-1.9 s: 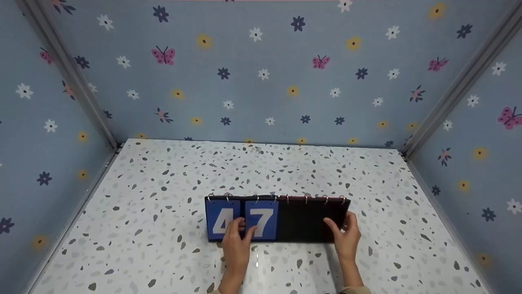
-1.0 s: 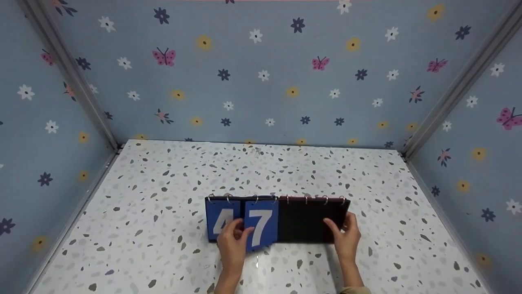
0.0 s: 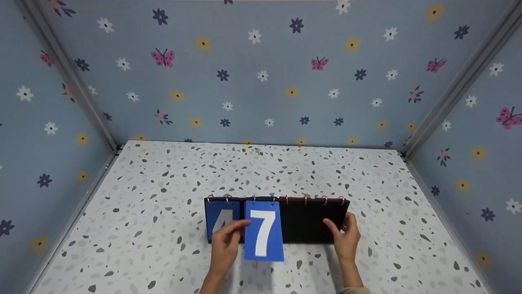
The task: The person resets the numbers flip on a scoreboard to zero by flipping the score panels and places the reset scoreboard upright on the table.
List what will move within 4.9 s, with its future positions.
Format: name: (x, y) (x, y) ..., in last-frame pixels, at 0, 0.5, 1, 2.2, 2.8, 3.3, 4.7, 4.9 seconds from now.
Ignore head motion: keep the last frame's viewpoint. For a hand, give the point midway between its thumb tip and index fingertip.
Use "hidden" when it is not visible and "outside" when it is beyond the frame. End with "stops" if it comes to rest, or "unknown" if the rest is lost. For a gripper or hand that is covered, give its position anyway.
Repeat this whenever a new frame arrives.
blue number 7 card: (263, 231) (266, 209) (262, 177) hidden hidden hidden hidden hidden
left hand: (240, 222) (242, 202) (243, 175) (241, 173) (237, 195) (238, 213) (245, 223) (242, 222)

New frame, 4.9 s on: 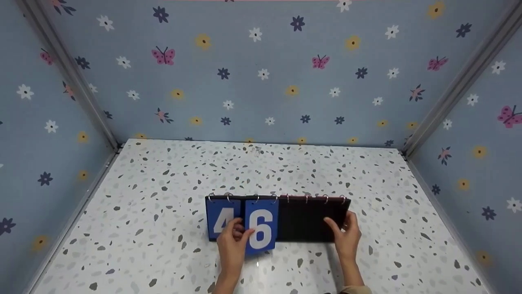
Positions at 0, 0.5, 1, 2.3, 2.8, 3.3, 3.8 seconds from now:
blue number 6 card: (261, 226) (261, 232) (265, 225) (261, 171) (262, 185) hidden hidden
left hand: (243, 221) (246, 225) (244, 218) (245, 167) (242, 171) (237, 184) (241, 205)

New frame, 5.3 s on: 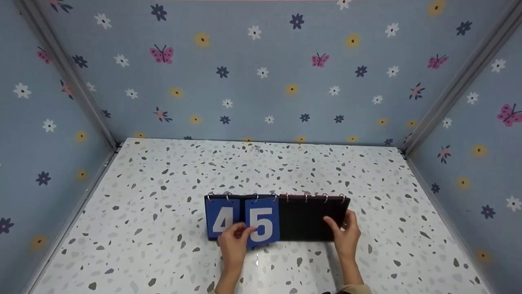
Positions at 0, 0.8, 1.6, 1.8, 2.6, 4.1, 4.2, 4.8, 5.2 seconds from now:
blue number 5 card: (262, 222) (261, 231) (263, 211) (261, 193) (258, 169) hidden hidden hidden hidden
left hand: (246, 222) (245, 226) (241, 204) (241, 190) (242, 162) (238, 197) (238, 200) (239, 215) (242, 218)

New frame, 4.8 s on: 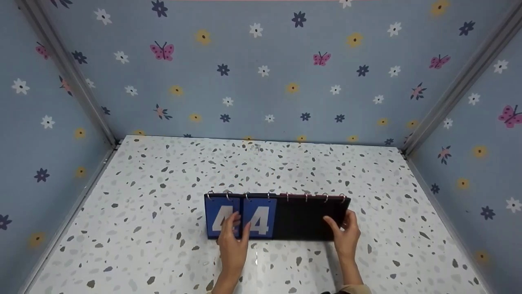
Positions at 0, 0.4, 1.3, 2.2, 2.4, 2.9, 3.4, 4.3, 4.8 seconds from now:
blue number 4 card: (259, 218) (259, 219) (259, 224) (260, 229) (261, 226) (264, 192) (262, 169) (259, 187) hidden
left hand: (239, 213) (242, 217) (240, 220) (236, 218) (238, 215) (239, 189) (244, 165) (240, 168) (239, 181)

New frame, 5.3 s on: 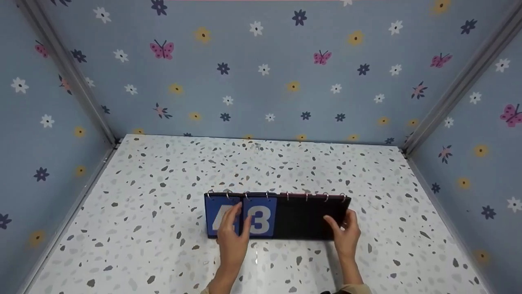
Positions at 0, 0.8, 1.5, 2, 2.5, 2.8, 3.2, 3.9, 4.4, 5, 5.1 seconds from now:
blue number 3 card: (259, 217) (261, 218) (260, 223) (259, 228) (260, 226) (261, 216) (260, 186) (263, 167) (259, 174) hidden hidden
left hand: (241, 205) (245, 218) (243, 220) (240, 220) (236, 213) (238, 205) (239, 185) (244, 165) (243, 169) (240, 180) (239, 184)

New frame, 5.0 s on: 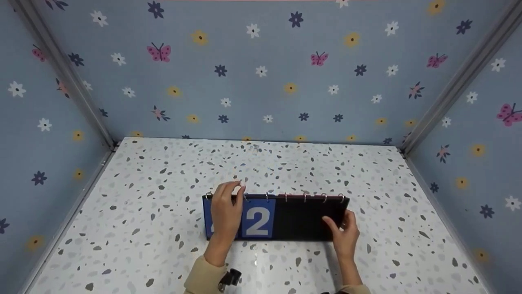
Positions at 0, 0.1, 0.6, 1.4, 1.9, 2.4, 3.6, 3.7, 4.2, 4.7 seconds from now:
blue number 2 card: (258, 219) (258, 219) (258, 219) (262, 223) (258, 225) (257, 231) (261, 192) (261, 185) (259, 167) (257, 173)
left hand: (238, 182) (237, 185) (238, 205) (245, 215) (242, 217) (238, 215) (238, 188) (238, 182) (241, 168) (240, 170)

